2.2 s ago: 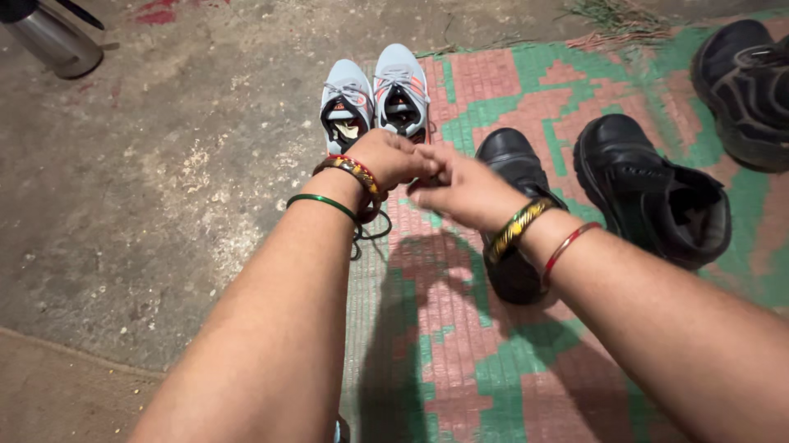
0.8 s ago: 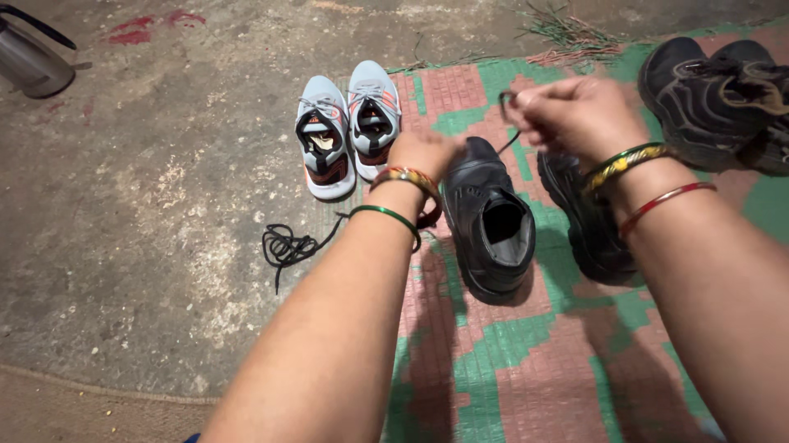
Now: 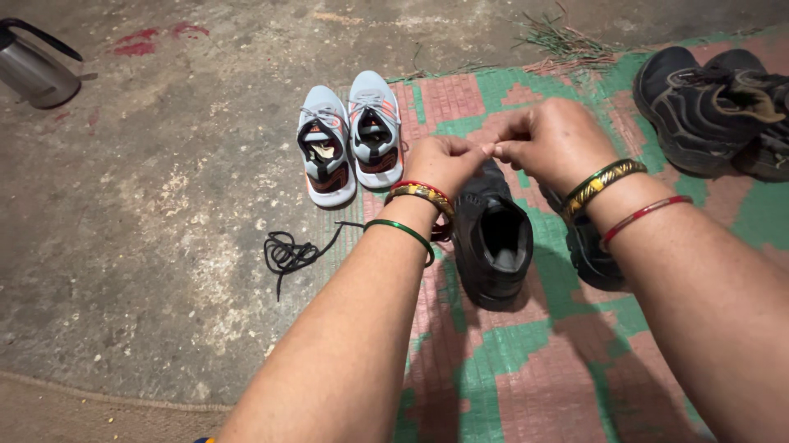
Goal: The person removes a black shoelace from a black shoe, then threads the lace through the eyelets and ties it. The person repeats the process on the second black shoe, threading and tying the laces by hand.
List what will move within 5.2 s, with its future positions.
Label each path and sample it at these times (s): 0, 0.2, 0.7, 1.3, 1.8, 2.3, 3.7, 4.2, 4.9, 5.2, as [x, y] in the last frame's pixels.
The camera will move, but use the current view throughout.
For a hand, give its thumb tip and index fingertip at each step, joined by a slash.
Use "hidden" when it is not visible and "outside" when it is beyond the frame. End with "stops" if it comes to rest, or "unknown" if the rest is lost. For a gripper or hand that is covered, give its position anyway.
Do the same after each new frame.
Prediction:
black shoelace: [441, 231] [490, 134] [473, 141] [480, 119] [426, 224] [426, 175] [344, 244] stops
left hand: [490, 146]/[479, 158] [471, 152]/[458, 161] [397, 187]/[386, 194] [368, 196]/[365, 211] [388, 194]/[382, 167] [400, 163]/[384, 184] [451, 163]/[441, 162] [484, 147]/[473, 147] [426, 203]/[421, 206] [430, 212]/[427, 211]
right hand: [495, 148]/[501, 142] [521, 117]/[531, 120] [588, 68]/[601, 44] [677, 11]/[638, 33] [492, 128]/[475, 120] [504, 159]/[506, 160] [499, 151]/[505, 144] [498, 142]/[504, 145] [524, 225]/[498, 175] [530, 228]/[504, 201]

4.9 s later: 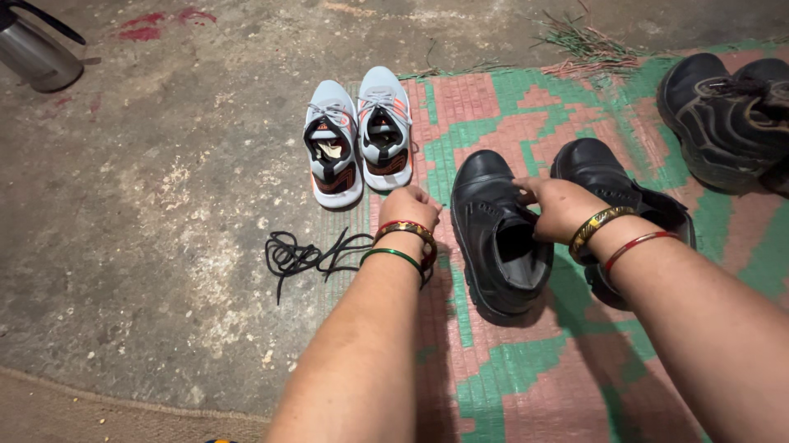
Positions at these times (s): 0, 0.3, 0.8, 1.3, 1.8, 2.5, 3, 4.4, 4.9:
black shoelace: [355, 246] [358, 246] [366, 248] [366, 249] [381, 249] [392, 247] stops
black leather shoe: [499, 236] [500, 244] [504, 243] [504, 244] [513, 253] stops
left hand: [437, 206]/[432, 209] [441, 215]/[438, 215] [452, 218]/[448, 218] [445, 225]/[442, 223] [469, 222]/[464, 221] [484, 220]/[481, 219] stops
right hand: [538, 233]/[513, 180] [544, 236]/[517, 206] [509, 221]/[502, 206] [509, 218]/[505, 207] [507, 212]/[518, 223] [496, 226]/[515, 213] [494, 224]/[513, 217] [497, 222]/[512, 224] [498, 220]/[511, 224]

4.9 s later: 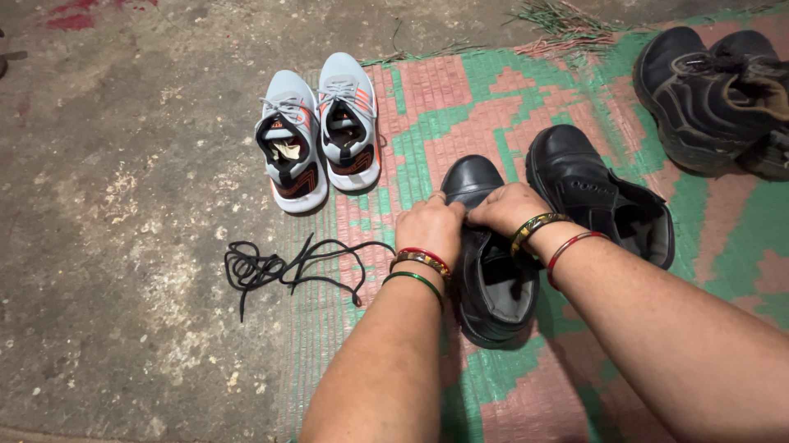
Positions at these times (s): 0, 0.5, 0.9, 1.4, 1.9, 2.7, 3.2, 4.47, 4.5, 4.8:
left hand: [450, 220]/[454, 215] [452, 217]/[455, 214] [452, 213]/[454, 212] [450, 231]/[456, 224] [449, 217]/[449, 214] [452, 223]/[456, 221] [454, 215]/[456, 217] [466, 211]/[459, 217] [467, 211]/[458, 216] [468, 217]/[462, 220]

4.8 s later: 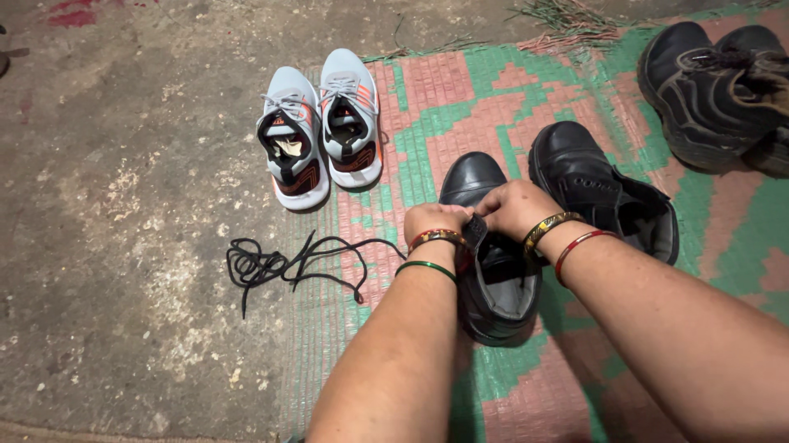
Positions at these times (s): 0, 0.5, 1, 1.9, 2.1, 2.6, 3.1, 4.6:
black shoelace: [365, 247] [365, 247] [388, 259] [371, 264] [374, 263] [370, 259] [354, 239] [366, 262]
black leather shoe: [492, 249] [490, 248] [494, 251] [497, 254] [497, 254] [497, 254] [494, 240] [459, 251]
left hand: [469, 213]/[463, 216] [472, 206]/[463, 213] [471, 211]/[466, 215] [489, 140]/[509, 126] [480, 159]/[476, 159] [471, 176]/[478, 152] [447, 174]/[447, 171] [441, 206]/[437, 207]
right hand: [480, 227]/[479, 215] [489, 205]/[487, 205] [639, 121]/[627, 122] [520, 150]/[508, 132] [518, 138]/[502, 126] [496, 176]/[490, 174] [494, 203]/[523, 219] [484, 204]/[472, 208]

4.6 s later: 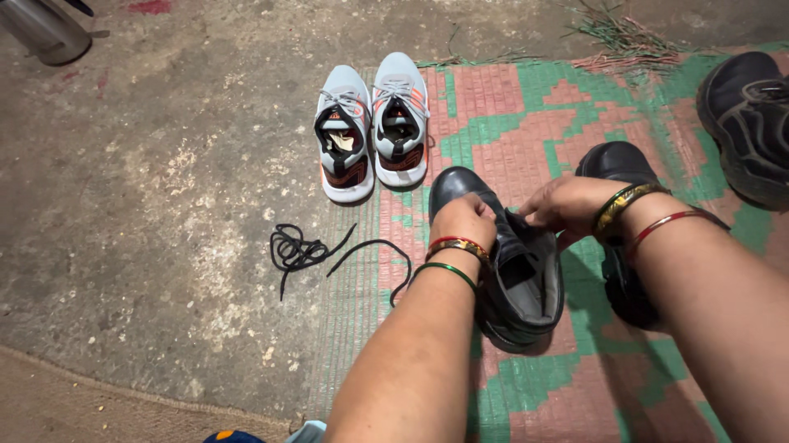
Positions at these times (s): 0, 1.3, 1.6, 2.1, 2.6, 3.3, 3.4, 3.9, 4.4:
black shoelace: [407, 261] [408, 272] [408, 273] [408, 275] [406, 277] [409, 275] [408, 275] [527, 197] [541, 180]
black leather shoe: [503, 261] [515, 258] [519, 257] [520, 258] [514, 256] [513, 256] [512, 257] [511, 263] [529, 290]
left hand: [488, 214]/[483, 215] [506, 219]/[499, 214] [510, 214]/[504, 212] [507, 214]/[505, 212] [500, 215]/[503, 214] [493, 216]/[498, 213] [493, 218]/[498, 215] [483, 216]/[470, 203] [466, 234]/[443, 221]
right hand: [530, 217]/[517, 219] [547, 221]/[525, 222] [545, 219]/[524, 221] [521, 213]/[521, 218] [569, 186]/[561, 192] [509, 216]/[509, 202] [508, 215]/[514, 209] [562, 171]/[559, 184] [641, 97]/[627, 111]

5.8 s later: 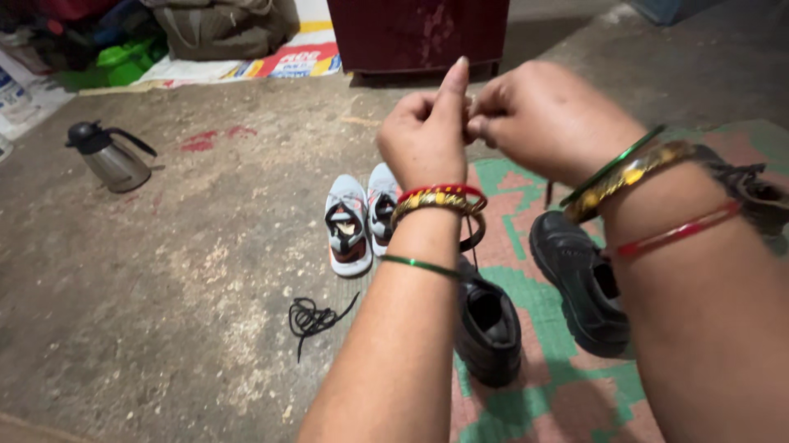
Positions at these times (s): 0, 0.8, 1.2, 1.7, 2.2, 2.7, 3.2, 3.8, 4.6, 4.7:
black shoelace: [472, 240] [482, 161] [485, 161] [475, 168] [479, 141] [485, 141] [499, 136] [477, 153] [499, 141] [497, 142]
left hand: [458, 72]/[461, 110] [472, 52]/[474, 43] [459, 48]/[464, 54] [416, 7]/[422, 11] [479, 16]/[476, 22] [482, 7]/[484, 18] [497, 1]/[507, 5] [508, 35]/[517, 34] [506, 28]/[518, 36] [508, 36]/[519, 34]
right hand: [478, 128]/[478, 124] [494, 110]/[474, 108] [505, 63]/[485, 57] [480, 69]/[472, 60] [484, 30]/[486, 31] [499, 6]/outside outside [530, 20]/outside outside/[522, 6] outside

